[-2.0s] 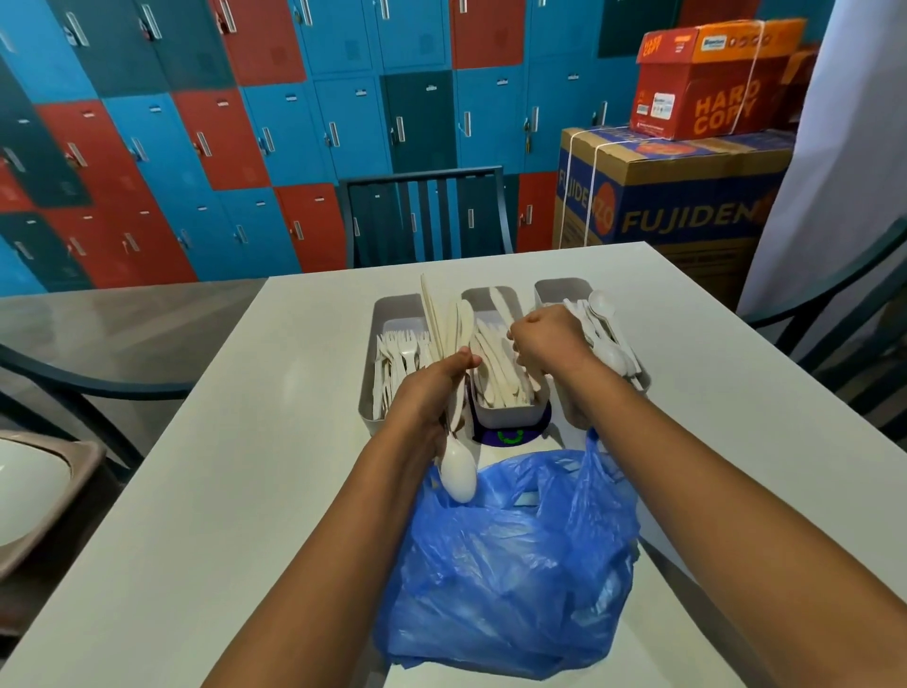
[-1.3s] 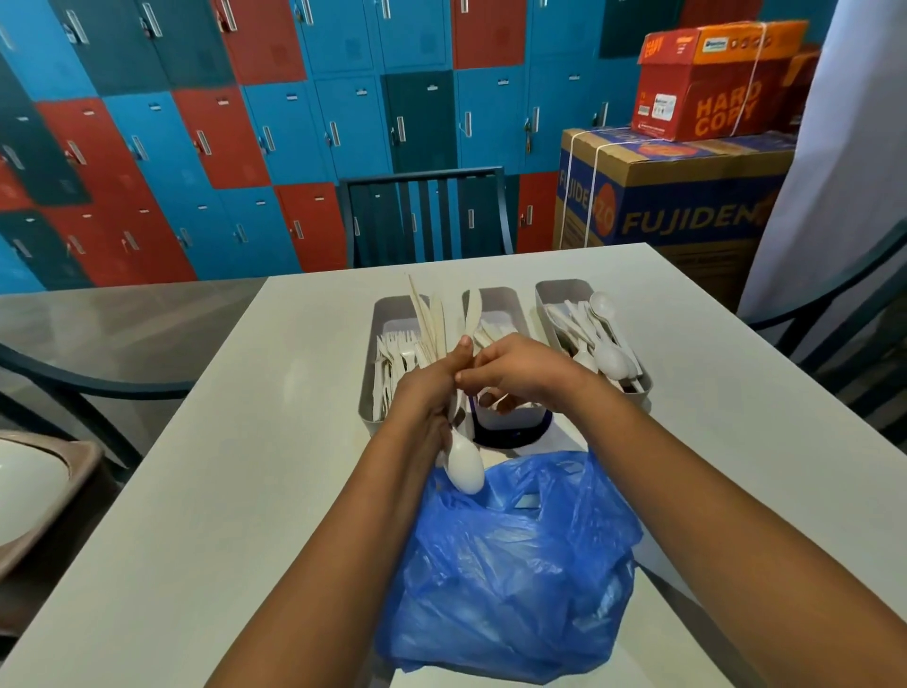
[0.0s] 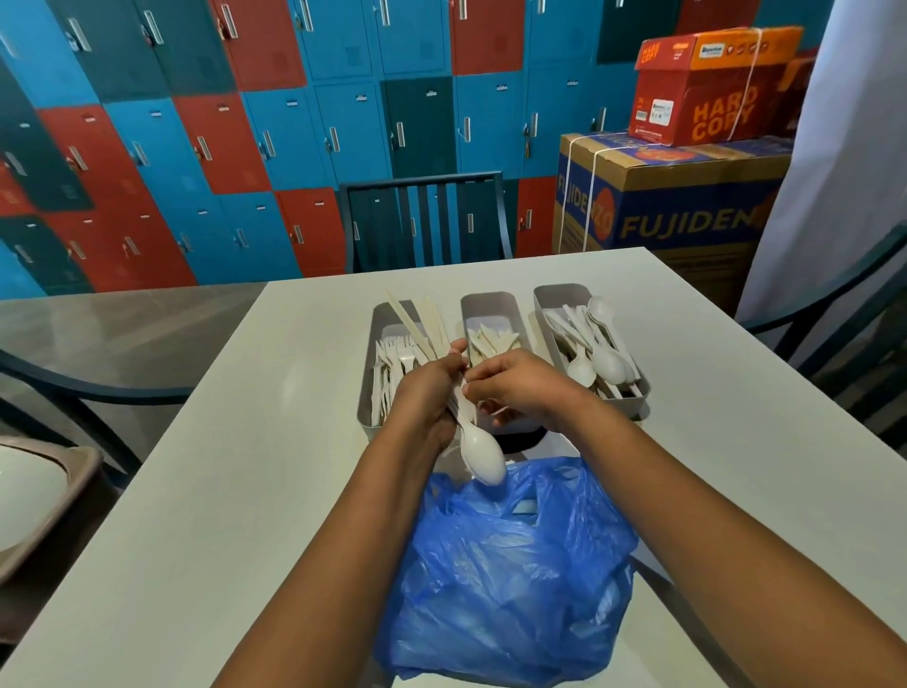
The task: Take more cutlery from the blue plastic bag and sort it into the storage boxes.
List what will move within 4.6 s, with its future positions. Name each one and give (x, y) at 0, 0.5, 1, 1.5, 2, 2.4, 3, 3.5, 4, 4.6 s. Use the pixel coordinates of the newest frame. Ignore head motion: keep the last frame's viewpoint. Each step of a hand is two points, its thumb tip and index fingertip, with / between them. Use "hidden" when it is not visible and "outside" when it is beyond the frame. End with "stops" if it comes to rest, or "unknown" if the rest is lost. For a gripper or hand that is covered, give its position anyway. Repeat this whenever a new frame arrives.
bunch of white plastic knives and spoons: (451, 390) (445, 397) (449, 399) (465, 413) (458, 415) (454, 422) (461, 437) (465, 447) (451, 459) (450, 438)
cream plastic knife: (465, 362) (508, 350) (502, 358) hidden hidden hidden hidden hidden hidden hidden
cream plastic knife: hidden hidden hidden (482, 353) (507, 351) (503, 365) hidden hidden hidden hidden
cream plastic knife: hidden hidden hidden hidden (438, 351) (446, 351) (479, 365) (500, 348) (502, 360) (493, 369)
left hand: (460, 361)/(472, 340) (455, 371)/(467, 369) (456, 377)/(464, 381) (486, 383)/(494, 381) (471, 378)/(484, 379) (463, 382)/(464, 390) (476, 375)/(493, 384) (489, 375)/(507, 391) (468, 399)/(492, 400) (448, 381)/(461, 380)
right hand: (465, 399)/(461, 394) (529, 369)/(533, 377) (519, 363)/(526, 373) (475, 362)/(478, 382) (515, 338)/(499, 345) (511, 363)/(507, 342) (473, 347)/(477, 375) (491, 336)/(486, 357) (503, 358)/(495, 356) (493, 351)/(500, 327)

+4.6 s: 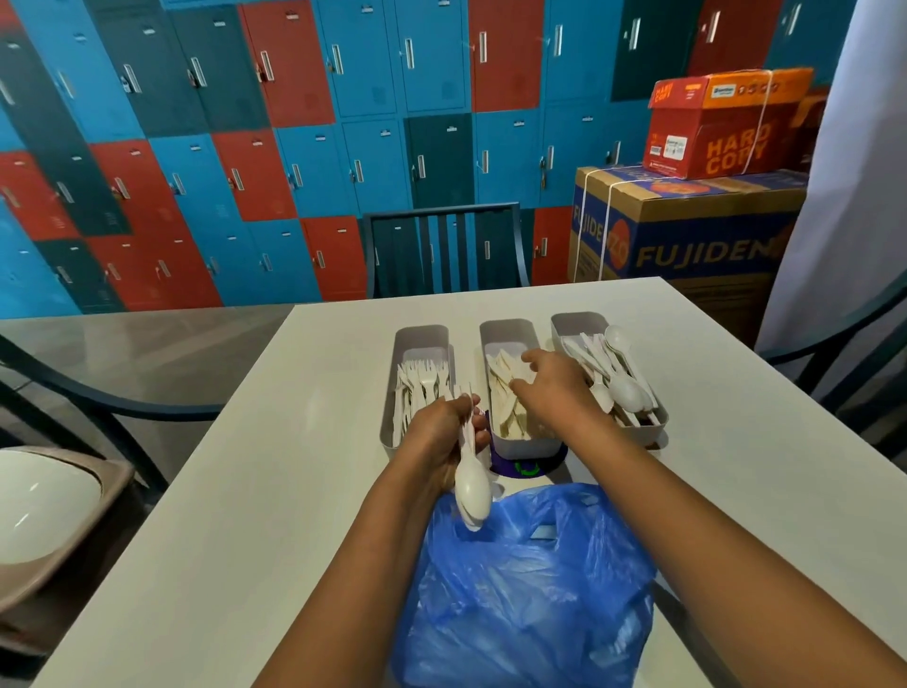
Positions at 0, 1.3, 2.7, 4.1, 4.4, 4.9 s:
bunch of white plastic knives and spoons: (471, 461) (503, 401) (535, 359) (541, 361) (541, 371) (530, 369)
white plastic spoon: hidden (511, 413) (608, 348) hidden hidden hidden
white plastic spoon: hidden hidden hidden (588, 314) (613, 344) (595, 347)
left hand: (469, 405)/(482, 404) (502, 381)/(508, 390) (544, 356)/(543, 348) (549, 356)/(554, 353) (543, 358)/(543, 350) (532, 357)/(530, 350)
right hand: (513, 376)/(519, 354) (510, 390)/(516, 394) (602, 320)/(615, 332) (590, 342)/(591, 355) (609, 328)/(614, 335) (598, 318)/(606, 328)

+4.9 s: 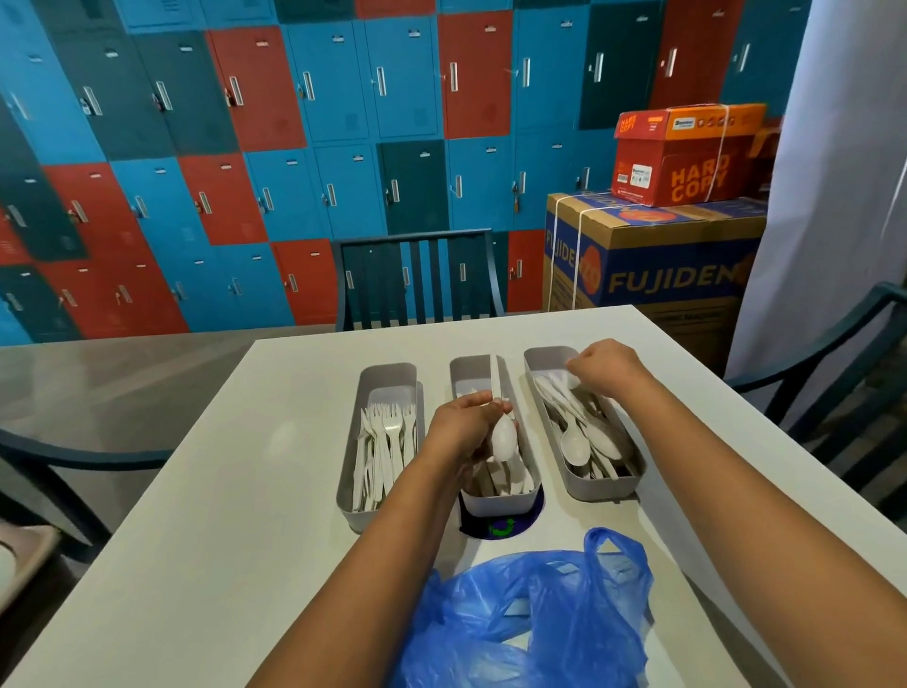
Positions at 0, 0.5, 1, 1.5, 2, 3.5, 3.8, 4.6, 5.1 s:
blue plastic bag: (527, 621) (527, 621) (527, 621) (527, 621) (527, 621) (509, 635) (509, 638) (512, 620) (516, 614)
bunch of white plastic knives and spoons: (502, 417) (536, 421) (567, 387) hidden hidden hidden hidden hidden hidden
bunch of mixed white plastic cutlery: hidden hidden hidden hidden hidden (525, 629) (525, 629) (532, 611) (540, 616)
left hand: (503, 404)/(501, 397) (539, 412)/(538, 396) (565, 366)/(566, 381) (578, 339)/(567, 368) (567, 346)/(563, 349) (504, 656)/(523, 551) (517, 661)/(538, 552) (510, 638)/(508, 584) (518, 638)/(538, 570)
right hand: (571, 358)/(580, 368) (650, 365)/(656, 354) (640, 439)/(658, 412) (639, 436)/(657, 410) (656, 441)/(668, 426) (547, 619)/(510, 546) (555, 636)/(501, 554) (598, 612)/(515, 539) (598, 606)/(514, 531)

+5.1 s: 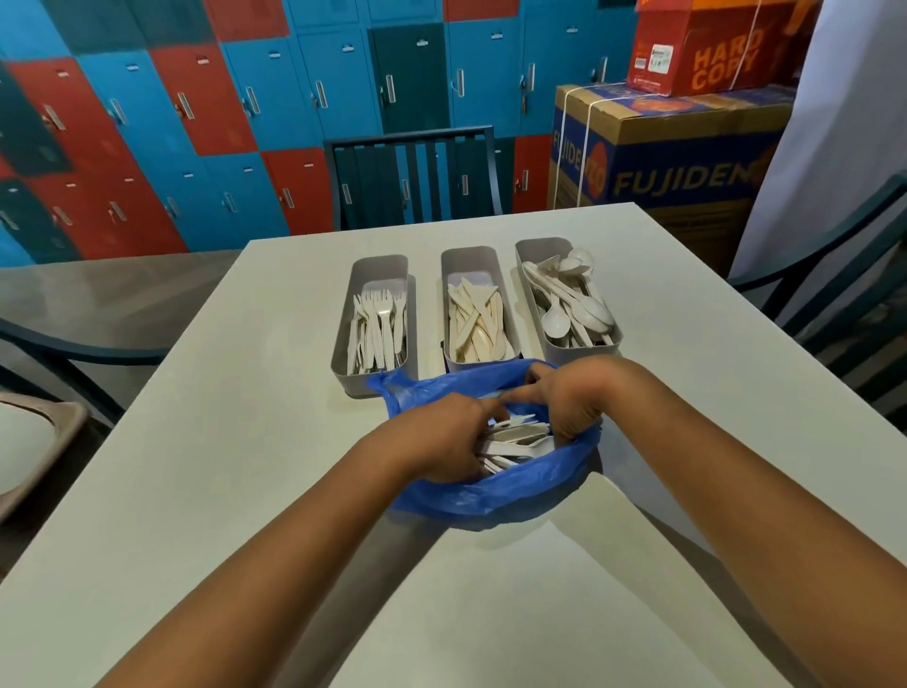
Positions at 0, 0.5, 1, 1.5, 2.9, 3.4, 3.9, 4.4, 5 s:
blue plastic bag: (489, 451) (483, 436) (479, 445) (475, 438) (481, 454) stops
bunch of mixed white plastic cutlery: (507, 444) (479, 410) (495, 422) (440, 339) (433, 344) (422, 339) (398, 344) (344, 342) (326, 354)
white plastic fork: hidden hidden hidden hidden (460, 360) (457, 339) (464, 324) (392, 317) (372, 322)
white plastic spoon: hidden hidden hidden hidden (399, 284) (383, 280) (368, 291) (313, 294) (302, 302)
left hand: (490, 467)/(511, 419) (468, 437)/(476, 412) (493, 447)/(496, 422) (471, 348)/(470, 352) (454, 311)/(469, 317) (442, 320)/(448, 315) (415, 322)/(420, 319) (354, 331)/(365, 321) (346, 328)/(353, 328)
right hand: (563, 447)/(494, 393) (569, 432)/(497, 395) (528, 428)/(508, 415) (556, 438)/(488, 401) (441, 369)/(455, 359) (459, 351)/(449, 353) (481, 336)/(481, 350) (412, 332)/(418, 329) (366, 319)/(386, 333)

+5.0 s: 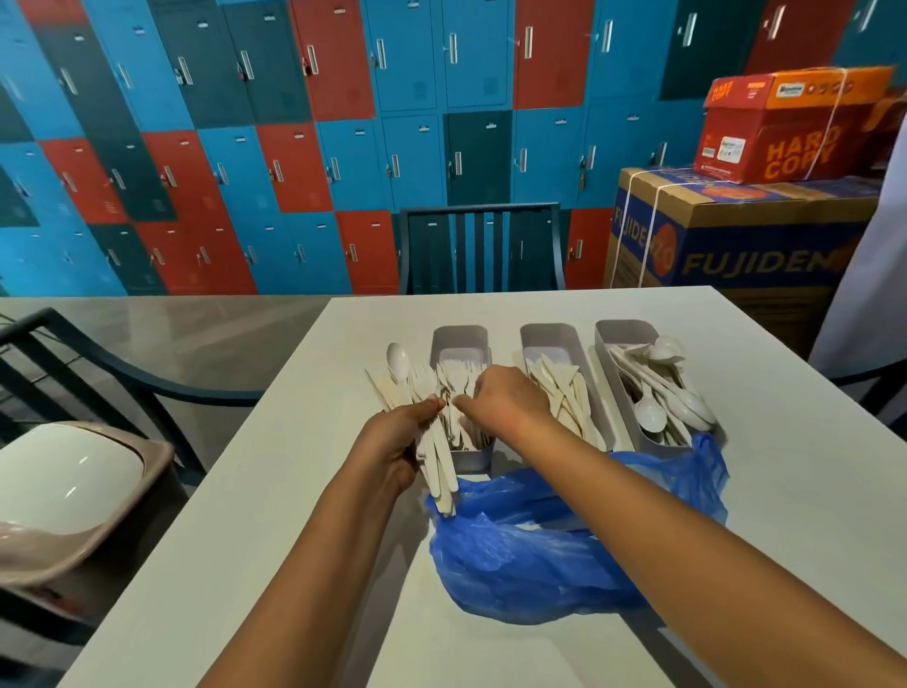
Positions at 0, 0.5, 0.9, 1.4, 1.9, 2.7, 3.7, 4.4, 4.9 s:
bunch of mixed white plastic cutlery: (425, 431) (427, 423) (422, 426) (422, 431) (421, 435) (418, 441) (408, 447) (451, 442) (495, 449)
white plastic fork: hidden (441, 397) (461, 394) (460, 399) (458, 401) hidden hidden hidden hidden
white plastic fork: hidden hidden (427, 433) (427, 432) (424, 432) (468, 395) (446, 400) hidden hidden
white plastic spoon: (402, 374) (404, 363) (401, 364) (403, 371) (400, 377) (412, 382) (402, 390) (472, 368) (560, 359)
left hand: (440, 402)/(449, 404) (443, 391)/(452, 394) (437, 401)/(446, 401) (433, 402)/(442, 408) (433, 404)/(441, 410) (432, 395)/(439, 407) (425, 400)/(431, 413) (481, 389)/(497, 403) (521, 396)/(540, 409)
right hand: (457, 394)/(475, 410) (435, 433)/(446, 439) (462, 414)/(472, 423) (477, 424)/(481, 418) (448, 403)/(476, 417) (461, 348)/(476, 366) (448, 354)/(445, 342) (469, 359)/(473, 377) (574, 348)/(560, 347)

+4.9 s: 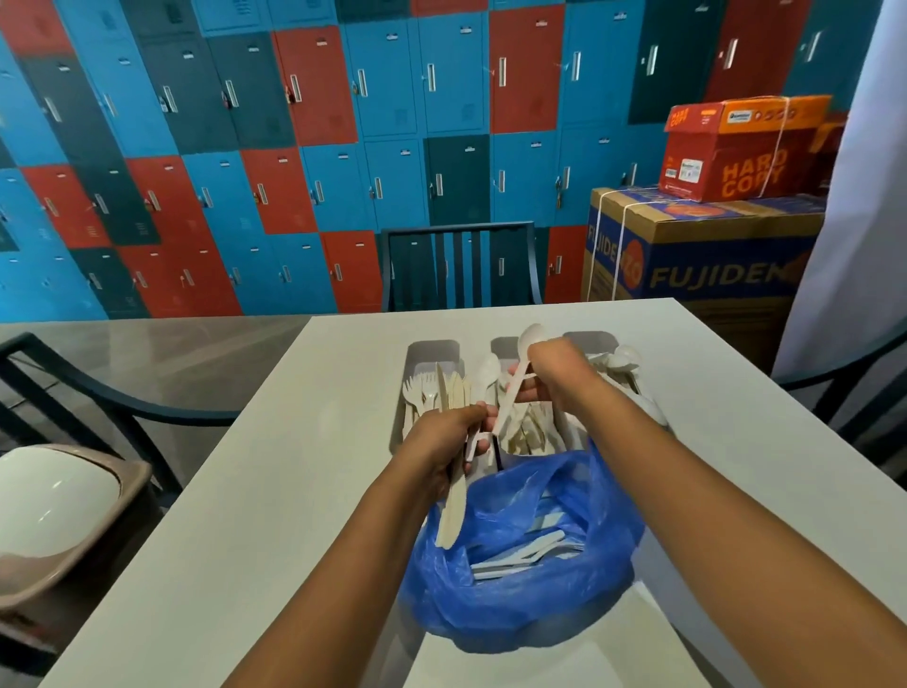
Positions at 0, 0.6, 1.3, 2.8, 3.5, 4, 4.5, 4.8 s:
bunch of mixed white plastic cutlery: (458, 454) (485, 427) (479, 424) (491, 422) (493, 430) (482, 430) (475, 437) (464, 438)
white plastic spoon: (522, 369) (611, 337) (608, 352) hidden hidden hidden hidden hidden
white plastic spoon: (485, 389) (508, 366) (502, 368) (598, 343) (607, 354) hidden hidden hidden
cream plastic knife: hidden hidden hidden hidden (500, 411) (499, 407) (547, 376) (534, 389)
left hand: (482, 404)/(499, 415) (508, 376)/(526, 388) (500, 382)/(519, 388) (509, 390)/(516, 391) (518, 388)/(523, 398) (503, 389)/(514, 399) (475, 423)/(486, 412) (463, 404)/(479, 406)
right hand: (534, 358)/(522, 358) (623, 343)/(626, 342) (617, 328)/(625, 325) (624, 339)/(633, 333) (500, 368)/(512, 386) (501, 381)/(498, 388) (533, 361)/(532, 363) (528, 374)/(525, 373)

